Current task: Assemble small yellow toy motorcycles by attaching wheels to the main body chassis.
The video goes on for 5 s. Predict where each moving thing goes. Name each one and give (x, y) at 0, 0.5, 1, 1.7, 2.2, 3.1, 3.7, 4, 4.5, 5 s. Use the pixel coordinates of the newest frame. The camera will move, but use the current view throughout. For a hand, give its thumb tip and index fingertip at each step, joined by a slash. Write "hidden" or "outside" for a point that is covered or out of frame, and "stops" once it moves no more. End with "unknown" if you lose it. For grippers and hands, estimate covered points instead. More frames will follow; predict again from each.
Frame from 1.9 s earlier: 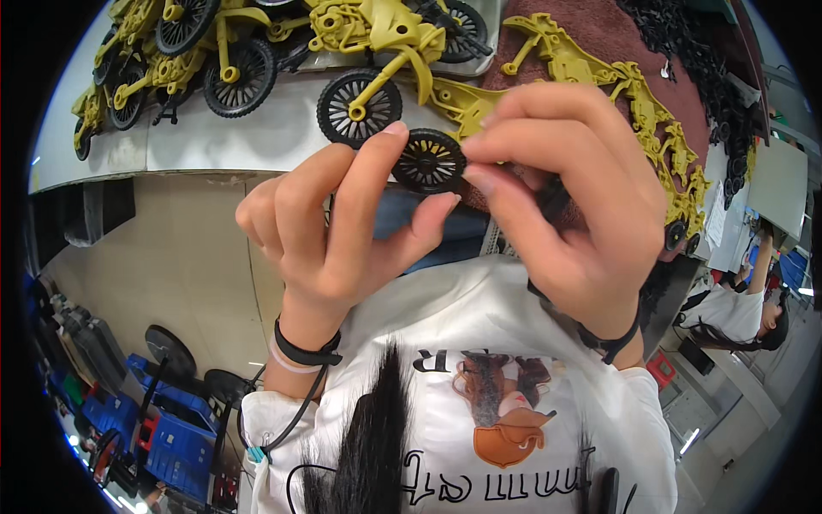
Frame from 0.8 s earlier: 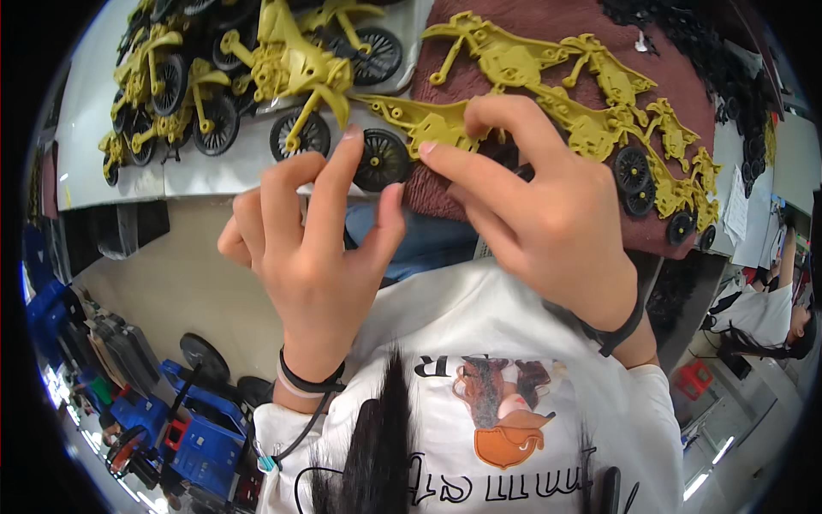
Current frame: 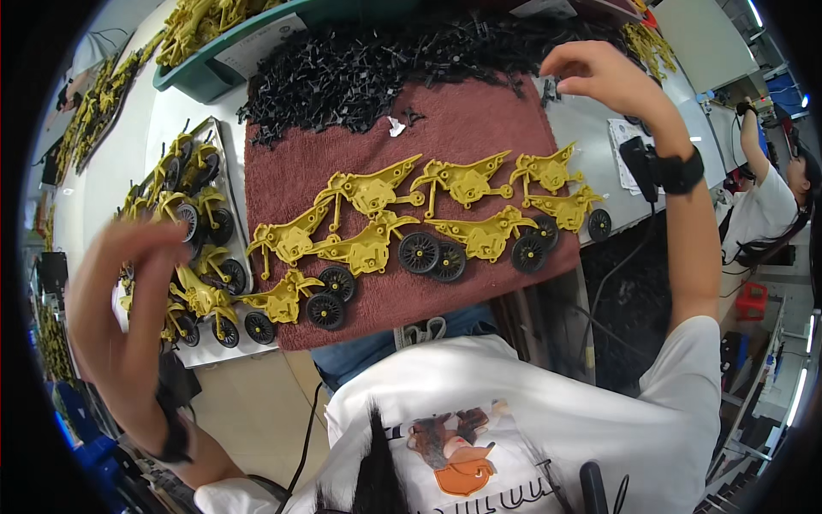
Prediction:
black toy handlebar: hidden (561, 83) (633, 164) (633, 166) (619, 169) (427, 222) (423, 247) (424, 216) (400, 227) (399, 226)
small black kickstand: hidden hidden hidden hidden hidden (357, 346) (400, 287) (396, 283) hidden hidden
left hand: (158, 255)/(166, 229) (456, 69)/(459, 52) (407, 64)/(388, 47) (372, 81)/(359, 77) (351, 83)/(345, 73) (351, 347)/(349, 341) (403, 298)/(382, 313) (398, 296)/(381, 309) stops
right hand: (564, 86)/(550, 69) (567, 97)/(576, 82) (629, 172)/(639, 159) (629, 179)/(638, 165) (614, 183)/(614, 160) (436, 228)/(423, 214) (436, 249)/(422, 238) (441, 236)/(425, 220) (414, 231)/(408, 215) (412, 217)/(412, 198)

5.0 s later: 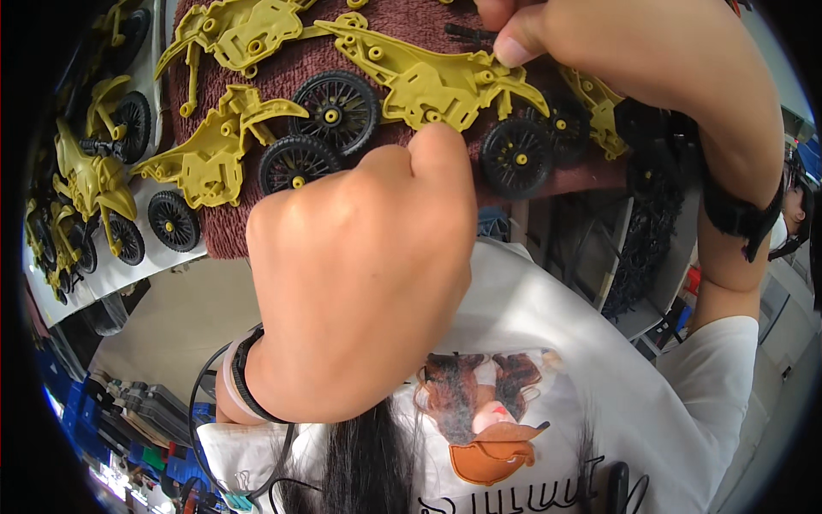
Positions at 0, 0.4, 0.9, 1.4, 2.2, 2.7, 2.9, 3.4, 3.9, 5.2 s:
yellow motorcycle chassis with wheels: (434, 87) (434, 87) (434, 87) (434, 87) (438, 102) (442, 102) (441, 102) (438, 101) (462, 110) (552, 92)
yellow motorcycle body half: outside outside (563, 80) (441, 96) (438, 94) (442, 96) (440, 96) (438, 97) (462, 118) (553, 105)
black toy handlebar: (478, 36) (495, 34) (495, 34) (495, 34) (495, 34) (493, 29) (491, 30) (492, 31) (541, 56) (719, 82)
small black kickstand: hidden hidden (440, 180) (440, 180) (440, 180) (434, 172) (432, 169) hidden hidden (638, 233)
left hand: (427, 163)/(398, 197) (451, 163)/(403, 197) (370, 143)/outside (346, 137)/(407, 38) (370, 127)/(414, 44) (372, 126)/(420, 44) (368, 125)/(417, 48) (365, 128)/(410, 50) (365, 155)/(384, 54) (587, 200)/(433, 4)
right hand: (497, 33)/(515, 0) outside (658, 145)/(611, 36) (505, 115)/(491, 59) (491, 104)/(512, 69) (495, 111)/(526, 83) (488, 108)/(517, 89) (484, 96)/(520, 88) (486, 155)/(679, 23) (703, 170)/(615, 38)

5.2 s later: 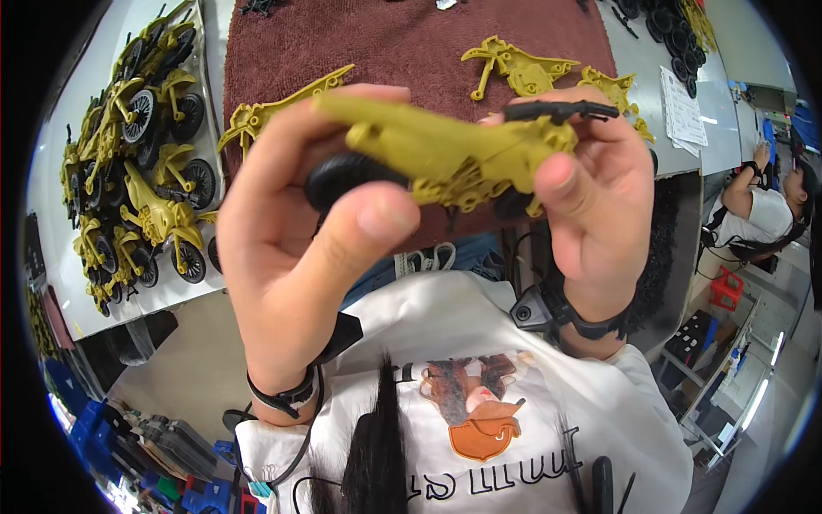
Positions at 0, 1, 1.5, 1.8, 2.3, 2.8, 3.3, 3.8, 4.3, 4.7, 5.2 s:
black spoked toy wheel: (231, 254) (231, 254) (231, 254) (231, 254) (231, 254) (231, 254) (298, 229) stops
yellow motorcycle chassis with wheels: (258, 219) (258, 219) (258, 219) (258, 219) (258, 219) (258, 225) (342, 184) stops
yellow motorcycle chassis with wheels: (456, 157) (494, 255) (427, 214) (62, 187) (92, 132) hidden hidden hidden hidden hidden hidden
yellow motorcycle body half: (456, 164) (494, 262) (429, 219) (65, 189) (93, 132) hidden hidden hidden hidden hidden hidden
black toy handlebar: (560, 111) (401, 281) hidden hidden hidden hidden hidden hidden hidden hidden hidden
left hand: (434, 211)/(385, 118) (396, 270)/(418, 221) (412, 276)/(388, 193) unknown
right hand: (539, 177)/(511, 100) (445, 277)/(457, 208) (400, 294)/(407, 117) (416, 246)/(451, 61) (404, 246)/(363, 192) (314, 257)/(269, 209) (402, 204)/(361, 156) (549, 251)/(551, 191) (628, 28)/(620, 10) outside outside

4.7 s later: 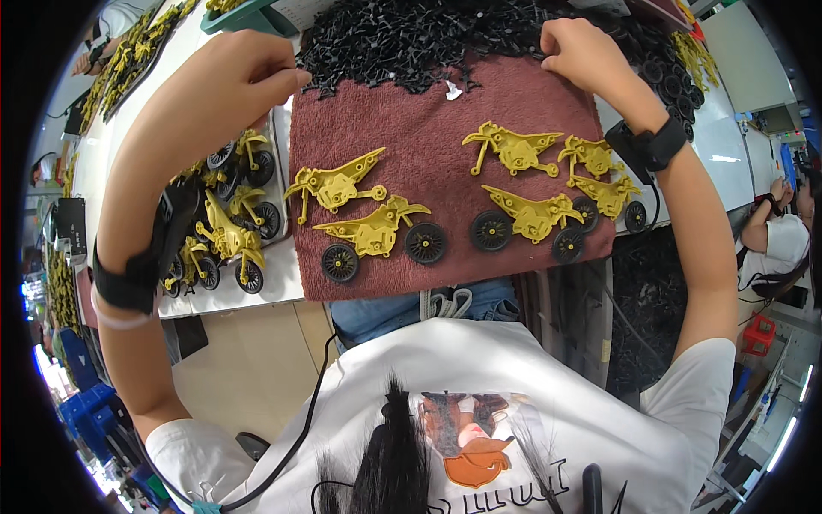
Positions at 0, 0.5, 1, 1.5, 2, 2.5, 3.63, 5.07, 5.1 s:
yellow motorcycle body half: (334, 186) (334, 186) (334, 186) (334, 186) (334, 186) hidden (398, 177) (389, 233) (389, 234)
black toy handlebar: hidden hidden (476, 177) (437, 211) (425, 180) (394, 192) (354, 228) (399, 197) (399, 197)
small black kickstand: hidden (300, 262) (386, 267) (387, 264) hidden hidden hidden (394, 272) (393, 272)
left hand: (295, 85)/(267, 105) (296, 266)/(290, 281) (392, 281)/(373, 291) (395, 275)/(375, 287) (399, 269)/(383, 285) (396, 265)/(384, 283) (364, 269)/(353, 262) (361, 261)/(362, 215) (360, 262)/(361, 216)
right hand: (547, 59)/(550, 47) (576, 38)/(560, 23) (459, 204)/(452, 184) (433, 225)/(425, 213) (425, 208)/(401, 184) (398, 214)/(397, 197) (400, 201)/(327, 130) (417, 242)/(411, 213) (418, 242)/(411, 213)

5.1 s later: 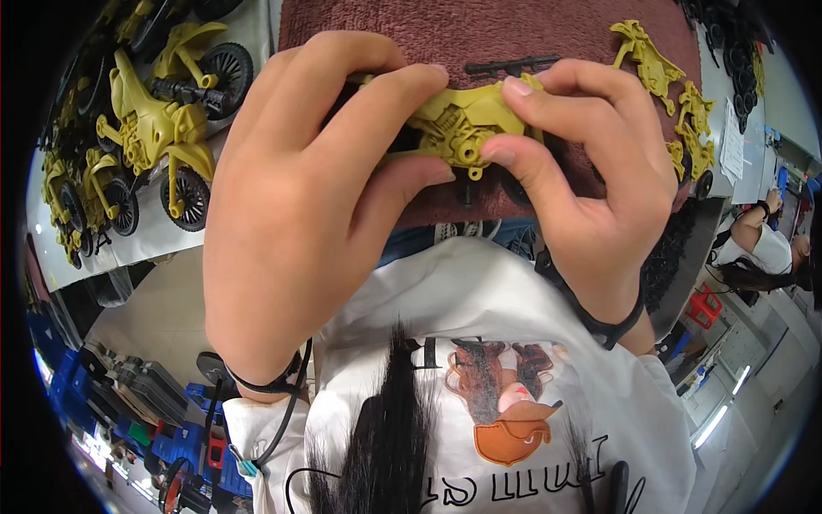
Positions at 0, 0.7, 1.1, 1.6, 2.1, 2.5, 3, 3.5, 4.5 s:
yellow motorcycle chassis with wheels: (460, 128) (472, 149) (489, 176) (518, 159) (143, 49) (83, 80) (109, 45) hidden hidden
yellow motorcycle chassis with wheels: (654, 152) (654, 152) (654, 152) (654, 152) (654, 152) (654, 152) (646, 153) (542, 143) (578, 153)
yellow motorcycle body half: (462, 122) (471, 157) (485, 187) (513, 169) (146, 55) (83, 79) (109, 45) hidden hidden
black toy handlebar: (512, 64) (542, 89) (580, 163) (617, 109) hidden hidden hidden hidden hidden
left hand: (397, 165)/(426, 81) (427, 186)/(391, 107) (474, 244)/(402, 113) (502, 202)/(424, 96) (142, 157)/(114, 72) unknown
right hand: (504, 146)/(520, 98) (505, 180)/(612, 56) (511, 256)/(549, 108) (550, 209)/(575, 89) (586, 202)/(623, 86) (554, 184)/(575, 132) (675, 191)/(696, 136) (575, 142)/(575, 107) outside

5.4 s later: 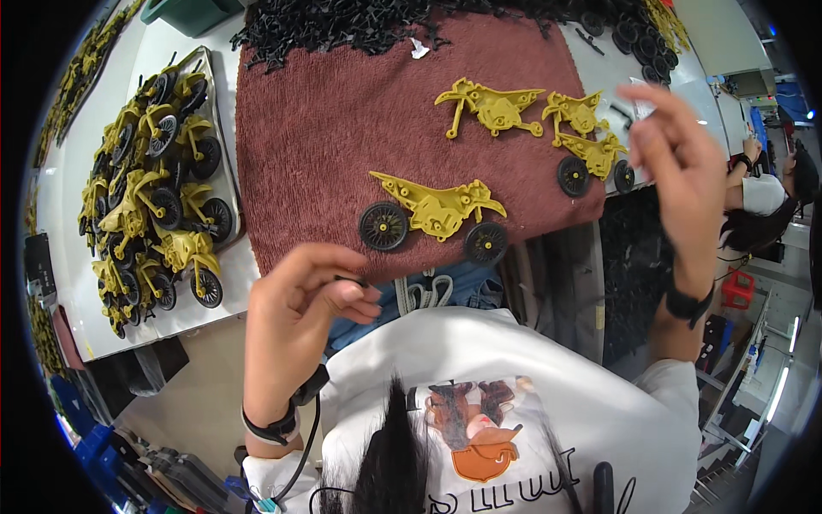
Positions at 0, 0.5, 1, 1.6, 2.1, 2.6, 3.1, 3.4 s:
yellow motorcycle chassis with wheels: (439, 209) (410, 206) (366, 199) stops
yellow motorcycle body half: (496, 108) (496, 108) (496, 108) hidden hidden (497, 112) (414, 187) (385, 195)
black toy handlebar: (623, 116) (454, 181) (463, 137) (406, 127) (368, 154) (390, 147) stops
small black kickstand: (356, 280) (390, 266) (371, 232) hidden hidden hidden (347, 245) hidden
left hand: (350, 282)/(356, 271) (389, 280)/(373, 282) (382, 240)/(359, 263) (387, 233)/(366, 262) (382, 235)/(365, 257) (396, 247)/(367, 266) (336, 251)/(316, 155) (333, 227)/(335, 167)
right hand: (634, 124)/(626, 95) (463, 196)/(468, 180) (465, 157)/(452, 136) (431, 149)/(426, 124) (387, 160)/(387, 138) (420, 138)/(412, 73) (447, 183)/(420, 155) (379, 218)/(365, 179)

